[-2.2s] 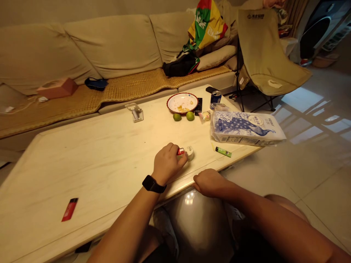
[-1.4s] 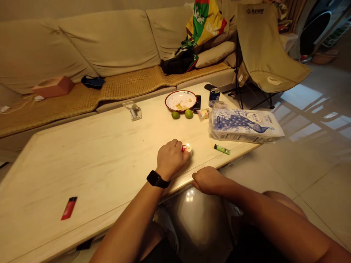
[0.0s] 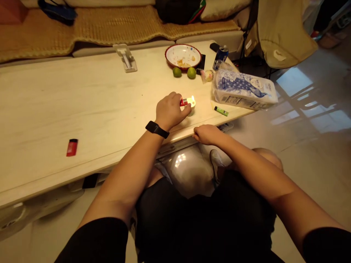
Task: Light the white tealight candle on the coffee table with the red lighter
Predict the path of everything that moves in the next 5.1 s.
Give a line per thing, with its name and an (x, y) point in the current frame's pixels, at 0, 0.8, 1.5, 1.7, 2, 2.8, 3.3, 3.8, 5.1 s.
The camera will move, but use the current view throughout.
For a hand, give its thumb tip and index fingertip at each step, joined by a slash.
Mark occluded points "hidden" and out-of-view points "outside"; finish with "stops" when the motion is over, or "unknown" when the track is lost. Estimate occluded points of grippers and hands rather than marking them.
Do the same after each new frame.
red lighter: (184, 102) (183, 105) (185, 104) (186, 105) (185, 106) (183, 106) (185, 104) (181, 102) (172, 102)
left hand: (188, 105)/(181, 104) (186, 106)/(181, 106) (188, 105)/(183, 105) (187, 107)/(182, 107) (187, 107)/(181, 108) (186, 107)/(181, 109) (186, 105)/(182, 107) (185, 103)/(179, 106) (177, 103)/(171, 106)
right hand: (196, 139)/(196, 133) (189, 134)/(196, 136) (191, 138)/(195, 138) (191, 139)/(195, 138) (190, 139)/(195, 139) stops

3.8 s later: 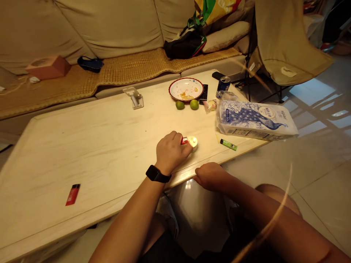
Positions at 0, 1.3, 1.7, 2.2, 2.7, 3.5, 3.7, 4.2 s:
red lighter: (184, 140) (174, 143) (179, 143) (186, 142) (182, 142) (189, 142) stops
left hand: (187, 142)/(182, 144) (179, 144)/(173, 147) (184, 145)/(178, 146) (190, 144)/(184, 146) (186, 143)/(181, 145) (189, 143)/(186, 145) stops

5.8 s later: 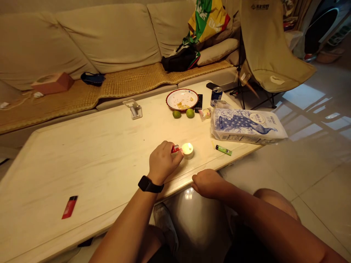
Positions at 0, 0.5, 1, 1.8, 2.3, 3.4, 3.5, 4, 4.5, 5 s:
red lighter: (175, 149) (176, 149) (176, 149) (173, 152) (178, 150) (185, 149) (185, 149) (183, 148) (176, 151) (173, 152)
left hand: (180, 150)/(175, 151) (181, 150)/(176, 151) (181, 149)/(175, 150) (178, 153)/(173, 154) (182, 151)/(177, 153) (187, 149)/(182, 151) (188, 149)/(182, 151) (186, 149)/(180, 150) (181, 151)/(175, 154) (178, 152)/(172, 155)
right hand: (192, 185)/(197, 184) (192, 186)/(197, 184) (184, 213)/(188, 207) (168, 216)/(173, 215) (198, 175)/(199, 175) (199, 179)/(199, 176) (199, 179)/(199, 176) (198, 179)/(199, 176) (190, 160)/(192, 140) (185, 158)/(187, 147)

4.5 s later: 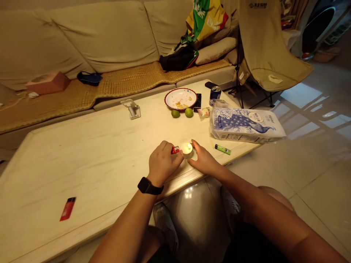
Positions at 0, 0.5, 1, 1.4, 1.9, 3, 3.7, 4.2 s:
right hand: (189, 160)/(191, 140) (184, 157)/(186, 147) (187, 162)/(193, 148) (193, 172)/(197, 173) (194, 176)/(198, 173) stops

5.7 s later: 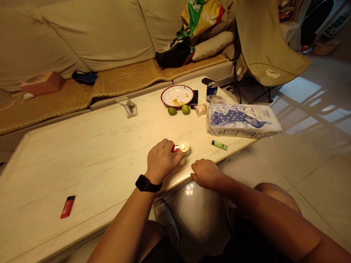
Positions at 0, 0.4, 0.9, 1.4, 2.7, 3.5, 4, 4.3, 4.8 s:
red lighter: (175, 148) (169, 150) (167, 151) (167, 151) (171, 151) (178, 148) (179, 148) (176, 149) (172, 150)
left hand: (178, 150)/(174, 152) (174, 151)/(169, 152) (173, 152)/(168, 153) (171, 152)/(165, 151) (175, 153)/(170, 152) (180, 150)/(176, 150) (180, 150)/(177, 150) (180, 150)/(174, 150) (177, 151)/(170, 151)
right hand: (192, 174)/(195, 171) (189, 162)/(195, 159) (185, 159)/(188, 146) (182, 155)/(187, 147) (184, 158)/(183, 146) (195, 167)/(195, 160) (195, 169)/(195, 161) (194, 170)/(195, 165) (193, 172)/(194, 170)

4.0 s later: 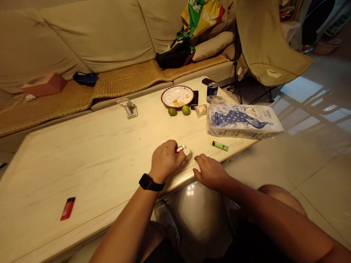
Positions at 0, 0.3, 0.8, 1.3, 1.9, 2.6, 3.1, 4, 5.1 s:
red lighter: (179, 149) (176, 150) (172, 151) (168, 151) (168, 151) (169, 151) (175, 150) (178, 148) (168, 151)
left hand: (181, 151)/(177, 151) (180, 151)/(175, 151) (177, 153)/(171, 152) (173, 152)/(167, 151) (173, 152)/(166, 151) (173, 152)/(167, 152) (178, 151)/(173, 151) (182, 149)/(177, 150) (173, 151)/(167, 152)
right hand: (195, 170)/(195, 162) (195, 172)/(196, 167) (193, 173)/(195, 171) (194, 177)/(196, 174) stops

